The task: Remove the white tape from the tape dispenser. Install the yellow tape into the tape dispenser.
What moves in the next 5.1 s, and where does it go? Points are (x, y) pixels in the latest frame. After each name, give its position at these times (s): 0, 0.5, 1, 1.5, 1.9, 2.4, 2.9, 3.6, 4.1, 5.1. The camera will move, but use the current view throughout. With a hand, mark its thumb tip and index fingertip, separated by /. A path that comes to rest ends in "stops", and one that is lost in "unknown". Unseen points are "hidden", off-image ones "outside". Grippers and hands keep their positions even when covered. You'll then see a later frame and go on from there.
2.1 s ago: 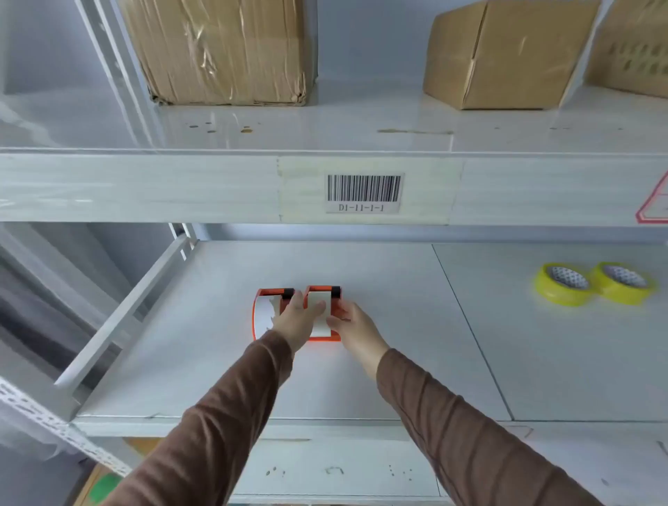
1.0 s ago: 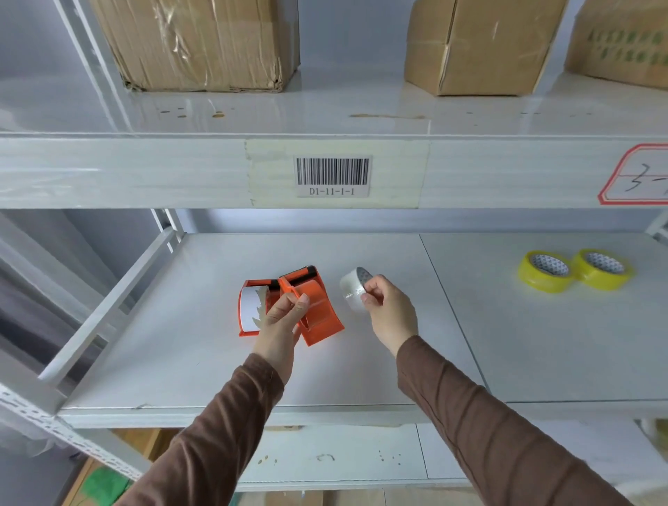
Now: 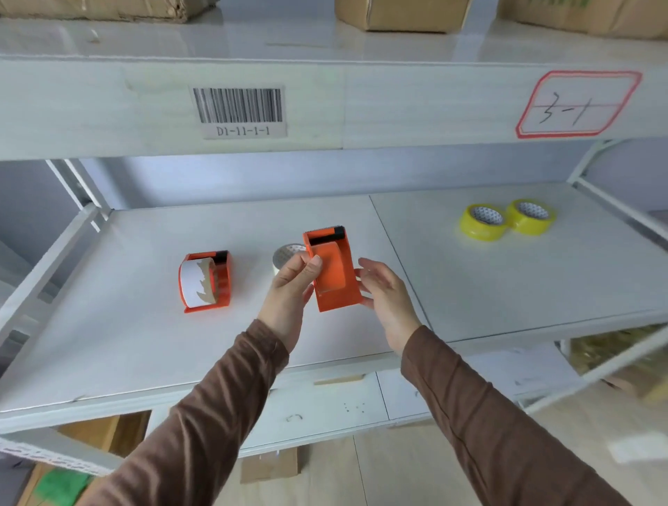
orange tape dispenser: (332, 268) (432, 262) (447, 251) (447, 241) (496, 238) (499, 236) (523, 239) (544, 249) (544, 248) (472, 245)
yellow tape roll: (484, 221) (484, 221) (486, 220) (496, 221) (531, 242) (529, 248) (558, 256) (576, 268) (577, 268) (488, 242)
left hand: (320, 260)/(323, 269) (462, 258)/(470, 265) (464, 242)/(466, 238) (491, 246)/(485, 239) (555, 245)/(558, 238) (577, 251)/(554, 237) (610, 260)/(588, 251) (634, 277)/(607, 259) (655, 275)/(619, 287) (539, 225)/(527, 233)
right hand: (365, 271)/(357, 261) (476, 278)/(467, 255) (505, 241)/(493, 219) (524, 218)/(519, 214) (563, 227)/(560, 231) (570, 239)/(559, 216) (578, 212)/(582, 222) (581, 181)/(580, 194) (581, 151)/(571, 160) (520, 251)/(499, 248)

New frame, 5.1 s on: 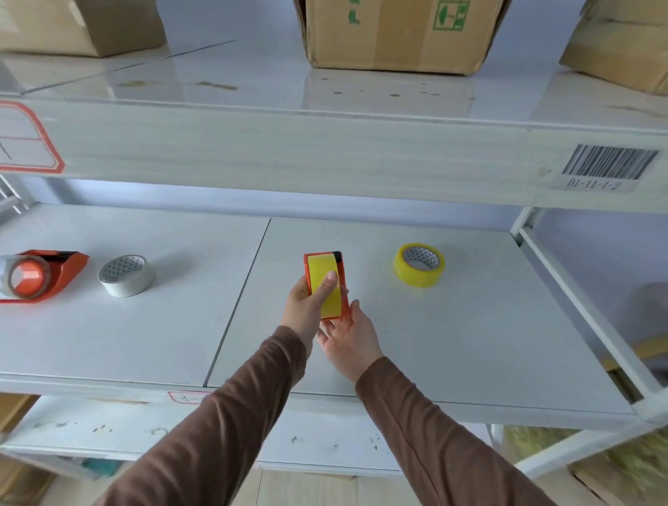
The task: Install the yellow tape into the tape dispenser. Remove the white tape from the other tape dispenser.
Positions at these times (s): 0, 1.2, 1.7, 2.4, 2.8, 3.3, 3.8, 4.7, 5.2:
orange tape dispenser: (327, 285) (343, 291) stops
yellow tape roll: (325, 285) (342, 292) stops
orange tape dispenser: (42, 275) (42, 275) (42, 275) (42, 275) (42, 275) (42, 275) (36, 276) outside outside
torn white tape roll: (22, 278) (22, 278) (22, 278) (22, 278) (22, 278) (22, 278) (24, 276) outside outside
left hand: (334, 273)/(337, 281) (340, 282)/(328, 283) (200, 311)/(199, 309) outside outside outside outside outside outside
right hand: (353, 300)/(328, 292) (368, 273)/(364, 287) (244, 296)/(239, 307) (7, 354)/outside (14, 311)/(1, 320) (23, 274)/(15, 278) (9, 268)/(8, 270) (8, 245)/(1, 258) outside

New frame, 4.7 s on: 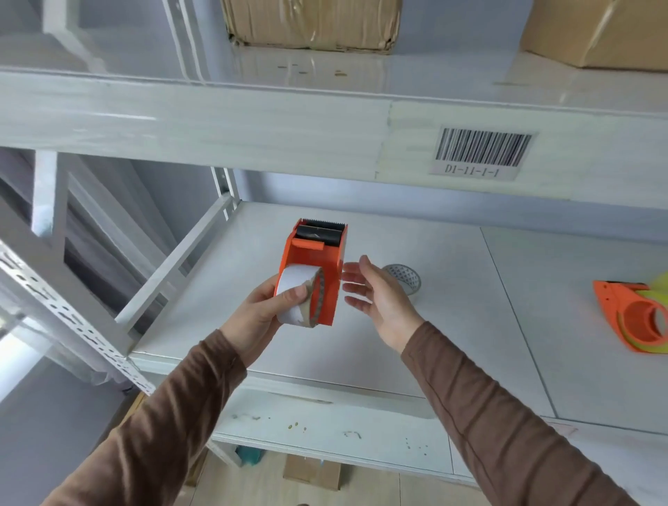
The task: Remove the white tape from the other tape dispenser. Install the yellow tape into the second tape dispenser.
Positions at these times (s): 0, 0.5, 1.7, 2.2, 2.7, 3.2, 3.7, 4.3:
orange tape dispenser: (313, 269) (302, 245) (344, 263) (520, 286) (617, 294) outside outside outside
torn white tape roll: (300, 294) (313, 273) hidden (341, 284) stops
left hand: (312, 289)/(319, 277) (299, 249)/(314, 250) (348, 270)/(352, 271) (564, 296)/(558, 297) outside outside outside outside
right hand: (360, 258)/(344, 269) (308, 285)/(320, 285) (387, 274)/(377, 276) (572, 310)/(557, 316) outside outside outside outside

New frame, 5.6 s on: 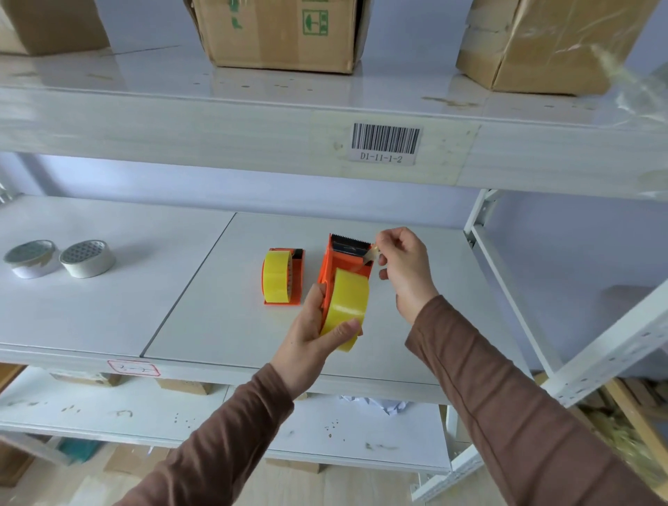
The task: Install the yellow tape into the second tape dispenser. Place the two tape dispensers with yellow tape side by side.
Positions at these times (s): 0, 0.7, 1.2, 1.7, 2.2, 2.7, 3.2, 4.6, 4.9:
orange tape dispenser: (284, 276) (284, 276) (284, 276) (284, 276) (284, 276) (284, 276) (284, 276) (258, 277) (210, 285)
yellow tape roll: (278, 276) (278, 276) (278, 276) (278, 276) (278, 276) (278, 276) (278, 276) (255, 280) (201, 289)
orange tape dispenser: (344, 282) (354, 311) (353, 301) (338, 274) (337, 280) (325, 278) (327, 273) (296, 274) (249, 280)
yellow tape roll: (345, 307) (348, 328) (343, 315) (329, 287) (331, 288) (318, 278) (325, 276) (302, 277) (260, 281)
left hand: (357, 320)/(349, 292) (366, 352)/(352, 321) (358, 325)/(348, 307) (340, 292)/(335, 274) (344, 286)/(340, 271) (330, 251)/(316, 256) (320, 264)/(320, 265) (257, 282)/(265, 279) (199, 289)/(211, 284)
right hand: (381, 237)/(380, 244) (399, 186)/(393, 190) (389, 186)/(385, 180) (362, 252)/(328, 267) (361, 281)/(330, 284) (334, 287)/(320, 292) (328, 273)/(327, 271) (303, 275)/(297, 281) (256, 279)/(254, 288)

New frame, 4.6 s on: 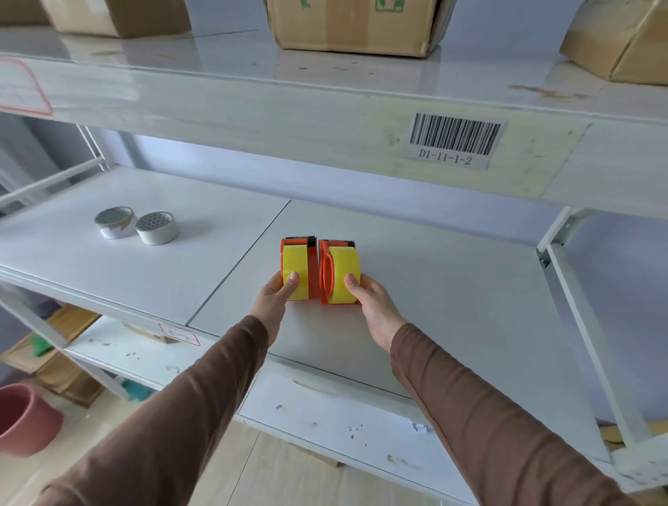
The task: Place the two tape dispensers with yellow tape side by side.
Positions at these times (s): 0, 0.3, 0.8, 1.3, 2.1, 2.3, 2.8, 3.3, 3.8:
orange tape dispenser: (300, 268) (247, 269) (175, 266) (185, 252) (192, 241) (195, 243) (197, 243) stops
yellow tape roll: (295, 271) (241, 272) (167, 267) (176, 251) (184, 239) (187, 241) stops
orange tape dispenser: (337, 271) (289, 270) (230, 271) (233, 260) (232, 252) (225, 251) (228, 250) (229, 249) (238, 251)
yellow tape roll: (343, 274) (297, 273) (236, 273) (238, 261) (236, 252) (229, 251) (232, 250) (234, 249) (244, 252)
left hand: (296, 273)/(305, 271) (242, 273)/(254, 269) (170, 267)/(183, 267) (177, 247)/(192, 250) (181, 228)/(209, 239) (175, 228)/(212, 239) (192, 241)/(203, 244) stops
right hand: (343, 274)/(337, 278) (295, 271)/(293, 279) (224, 266)/(238, 283) (233, 257)/(238, 268) (233, 241)/(246, 251) (226, 241)/(234, 246) (235, 243)/(235, 257) (237, 241)/(235, 265) (242, 245)/(253, 250)

